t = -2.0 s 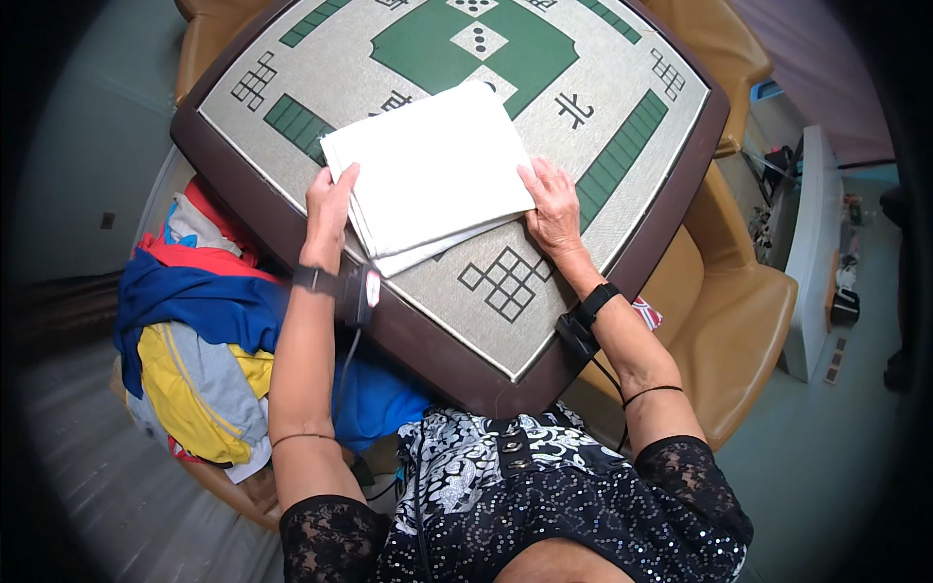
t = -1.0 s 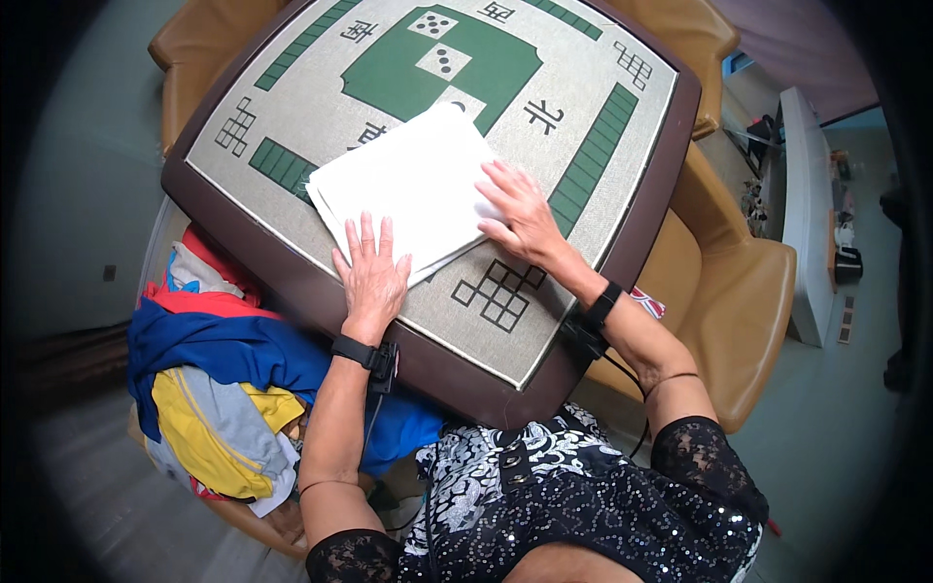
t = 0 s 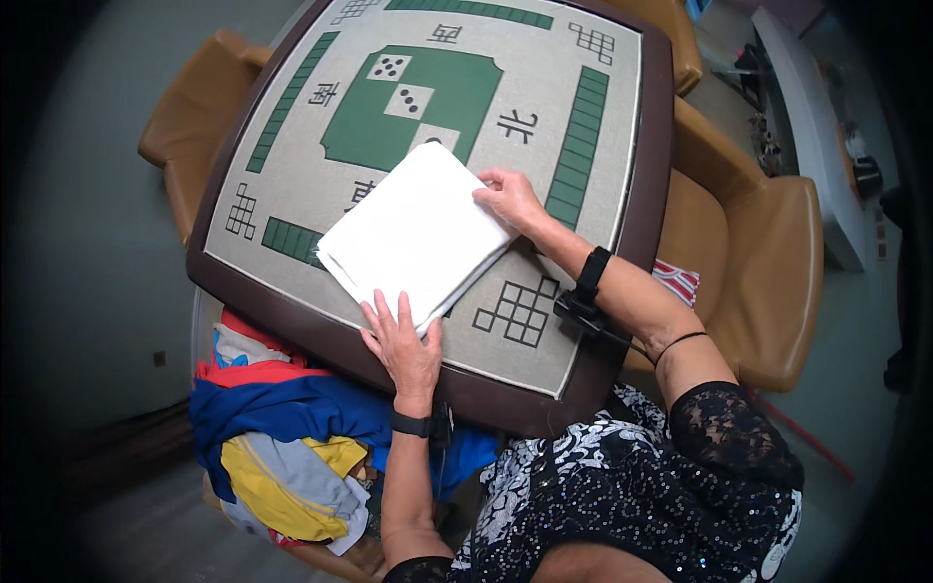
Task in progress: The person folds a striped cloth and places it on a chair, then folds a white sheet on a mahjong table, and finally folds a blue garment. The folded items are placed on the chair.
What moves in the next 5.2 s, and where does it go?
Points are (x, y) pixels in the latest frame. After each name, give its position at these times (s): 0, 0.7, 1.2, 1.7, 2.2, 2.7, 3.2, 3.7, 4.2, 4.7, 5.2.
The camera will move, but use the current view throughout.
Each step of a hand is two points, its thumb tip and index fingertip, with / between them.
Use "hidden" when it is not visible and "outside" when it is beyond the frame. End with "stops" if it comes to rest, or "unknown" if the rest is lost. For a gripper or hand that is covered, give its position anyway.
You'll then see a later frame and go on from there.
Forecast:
white folded sheet: (417, 238) (413, 209) (465, 242) (466, 236) (479, 234) (496, 267) (503, 277) (499, 272) (501, 270) (498, 272) (496, 276)
left hand: (436, 324)/(404, 292) (376, 209)/(373, 192) (389, 300)/(392, 283) (385, 300)/(394, 292) (396, 299)/(406, 303) (397, 275)/(393, 262) (414, 233)/(415, 219) (414, 247)/(410, 240) (419, 237)/(415, 230) (412, 254)/(412, 242) (406, 244)/(403, 240)
right hand: (475, 194)/(477, 182) (506, 183)/(494, 183) (564, 170)/(517, 183) (521, 192)/(518, 173) (539, 237)/(539, 214) (540, 201)/(537, 184) (508, 203)/(513, 199) (503, 219)/(504, 214) (510, 207)/(508, 208) (509, 221)/(511, 217) (503, 220)/(512, 216)

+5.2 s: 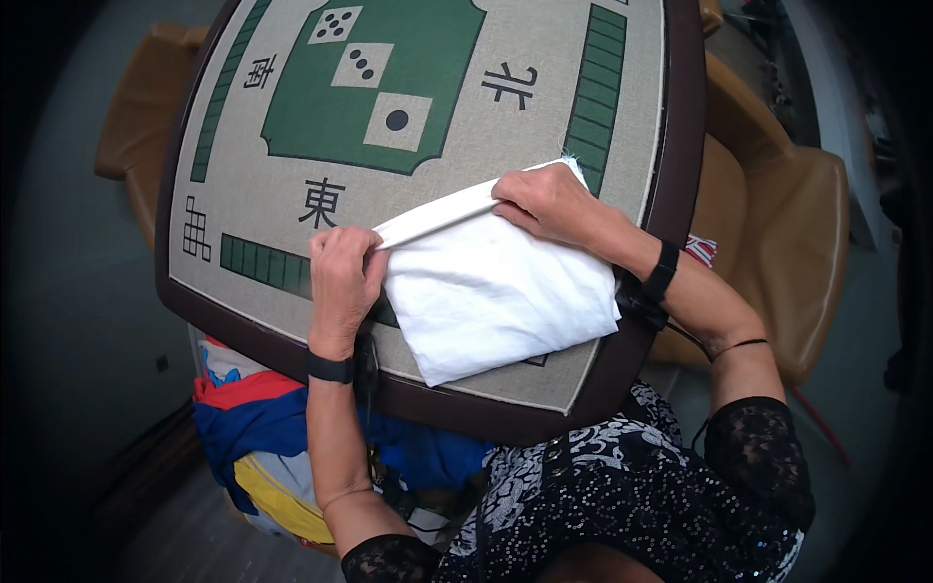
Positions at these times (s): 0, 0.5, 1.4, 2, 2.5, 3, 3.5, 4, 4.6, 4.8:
white folded sheet: (493, 281) (509, 272) (502, 272) (497, 259) (494, 257) (491, 268) (493, 259) (519, 271) (764, 244) (730, 257)
left hand: (380, 249)/(375, 247) (404, 266)/(399, 233) (471, 275)/(446, 223) (477, 270)/(448, 217) (482, 321)/(456, 275) (459, 339)/(425, 312) (442, 331)/(409, 312) (436, 343)/(403, 317) (417, 336)/(390, 314) (414, 337)/(388, 314)
right hand: (498, 209)/(508, 204) (486, 205)/(498, 196) (483, 230)/(480, 199) (538, 241)/(525, 195) (537, 236)/(523, 194) (553, 228)/(553, 183) (567, 230)/(557, 224) (539, 272)/(521, 236) (777, 262)/(772, 239) (738, 259)/(735, 245)

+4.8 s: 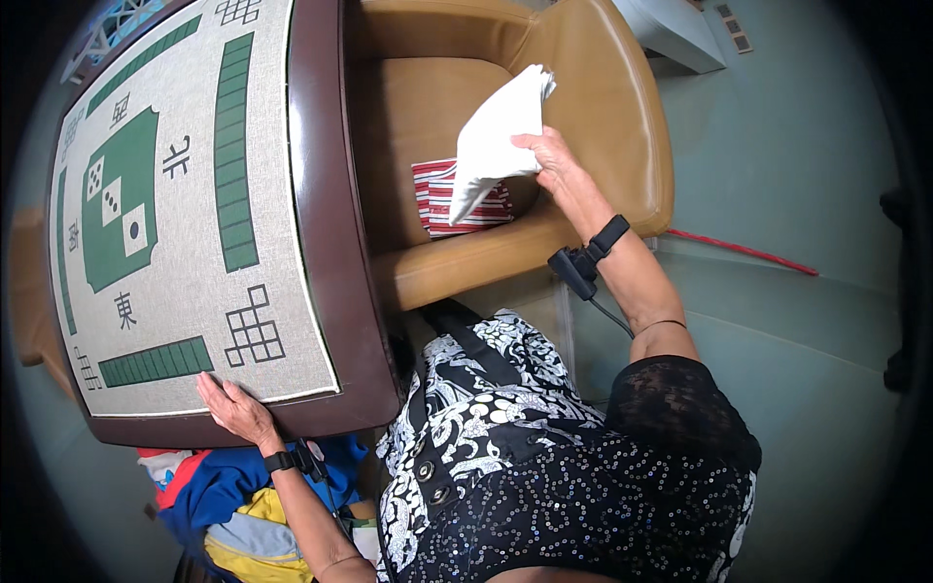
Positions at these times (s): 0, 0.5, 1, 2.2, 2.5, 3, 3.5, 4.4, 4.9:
white folded sheet: (496, 140) (481, 193) (464, 228) stops
left hand: (224, 381)/(202, 371) (221, 382)/(200, 371) (228, 390)/(206, 380) (312, 456)/(297, 450) (312, 515)/(304, 515) (305, 531)/(304, 530) (345, 476)/(337, 475) (244, 483)/(245, 491) (240, 511)/(238, 501)
right hand: (510, 136)/(505, 124) (536, 197)/(534, 186) (452, 204)/(446, 199) (295, 258)/(264, 246) (299, 248)/(270, 236) (300, 245)/(271, 235) (301, 252)/(272, 241) (301, 253)/(276, 242) unknown

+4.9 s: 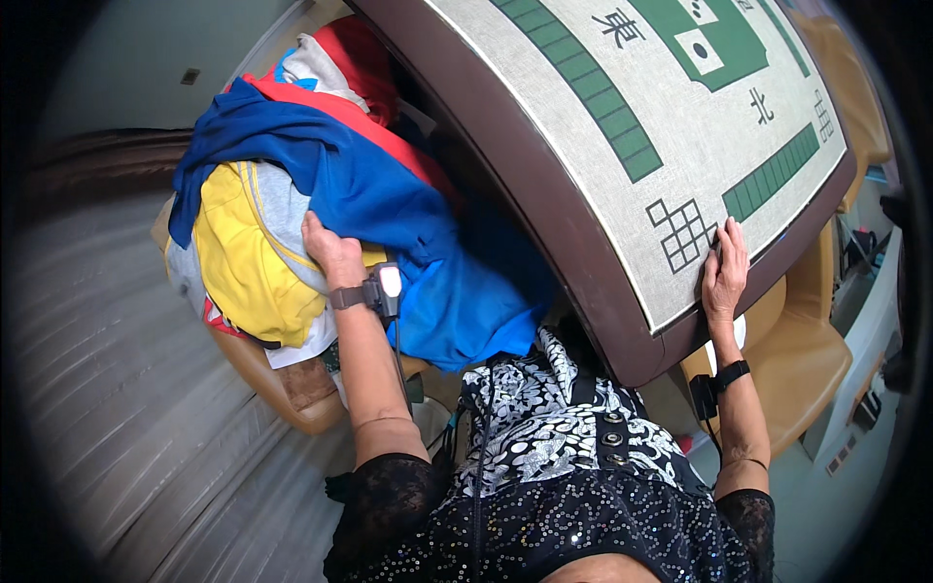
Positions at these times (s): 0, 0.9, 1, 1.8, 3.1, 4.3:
blue garment: (386, 211) (471, 356) (474, 350) (410, 392) (488, 390) (597, 373)
left hand: (308, 209)/(315, 199) (552, 439)/(549, 414) (558, 445)/(557, 422) (466, 487)/(457, 469) (454, 519)/(448, 512) (642, 478)/(644, 468)

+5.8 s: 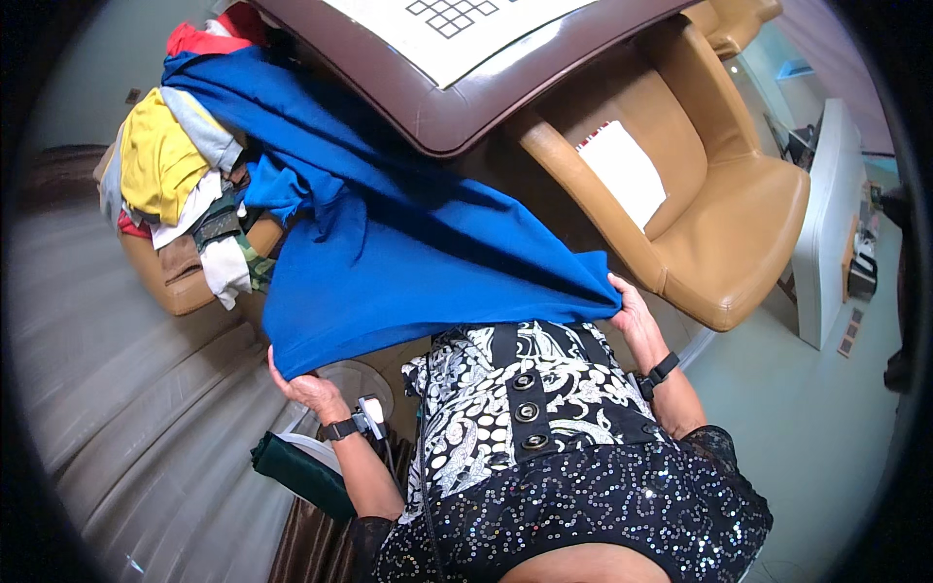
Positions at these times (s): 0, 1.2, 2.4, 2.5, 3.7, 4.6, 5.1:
blue garment: (394, 233) (376, 145) (380, 153) (382, 151) (371, 270) (366, 295) (354, 281)
left hand: (280, 361)/(270, 344) (450, 264)/(458, 249) (443, 283)/(446, 271) (440, 296)/(443, 284) (266, 523)/(274, 513) (225, 565)/(221, 552) (224, 549)/(225, 537)
right hand: (608, 270)/(596, 271) (497, 276)/(484, 238) (509, 242)/(502, 243) (507, 262)/(499, 247) (415, 435)/(410, 412) (570, 265)/(563, 260) (583, 222)/(577, 215)

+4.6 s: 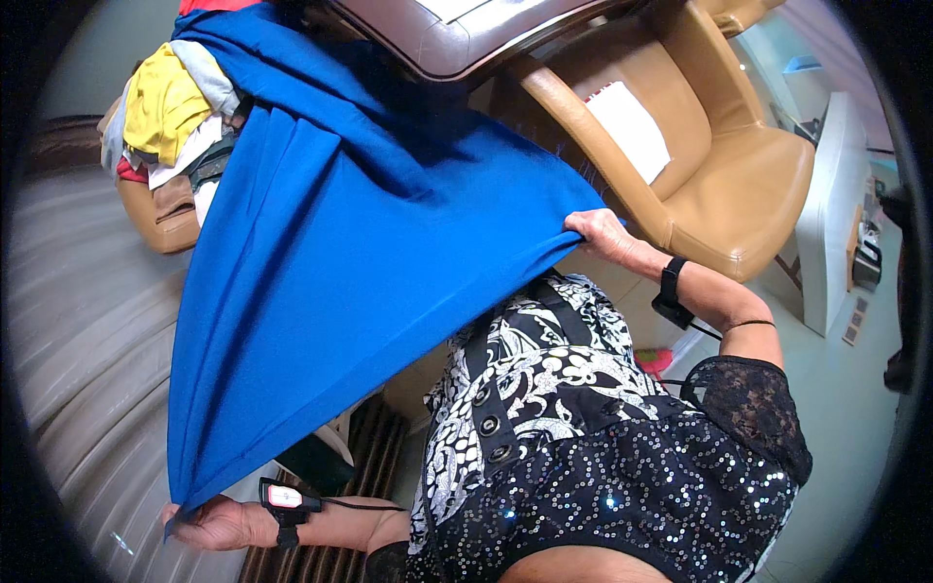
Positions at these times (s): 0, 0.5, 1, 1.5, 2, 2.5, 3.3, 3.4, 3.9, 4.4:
blue garment: (350, 233) (338, 215) (335, 229) (305, 193) (278, 138) (291, 135) stops
left hand: (166, 522)/(165, 507) (170, 506)/(174, 493) (206, 541)/(178, 507) (208, 457)/(221, 443) (305, 273)/(326, 258) (322, 235)/(314, 237) (309, 282)/(294, 279) (311, 284)/(292, 281) (319, 278)/(301, 278) (323, 265)/(305, 269)
right hand: (579, 240)/(572, 232) (596, 195)/(589, 186) (588, 180)/(572, 166) (492, 90)/(451, 100) (313, 241)/(305, 253) (329, 195)/(320, 199) (358, 284)/(349, 260) (361, 296)/(352, 276) (367, 266)/(355, 251) (363, 275)/(349, 249)

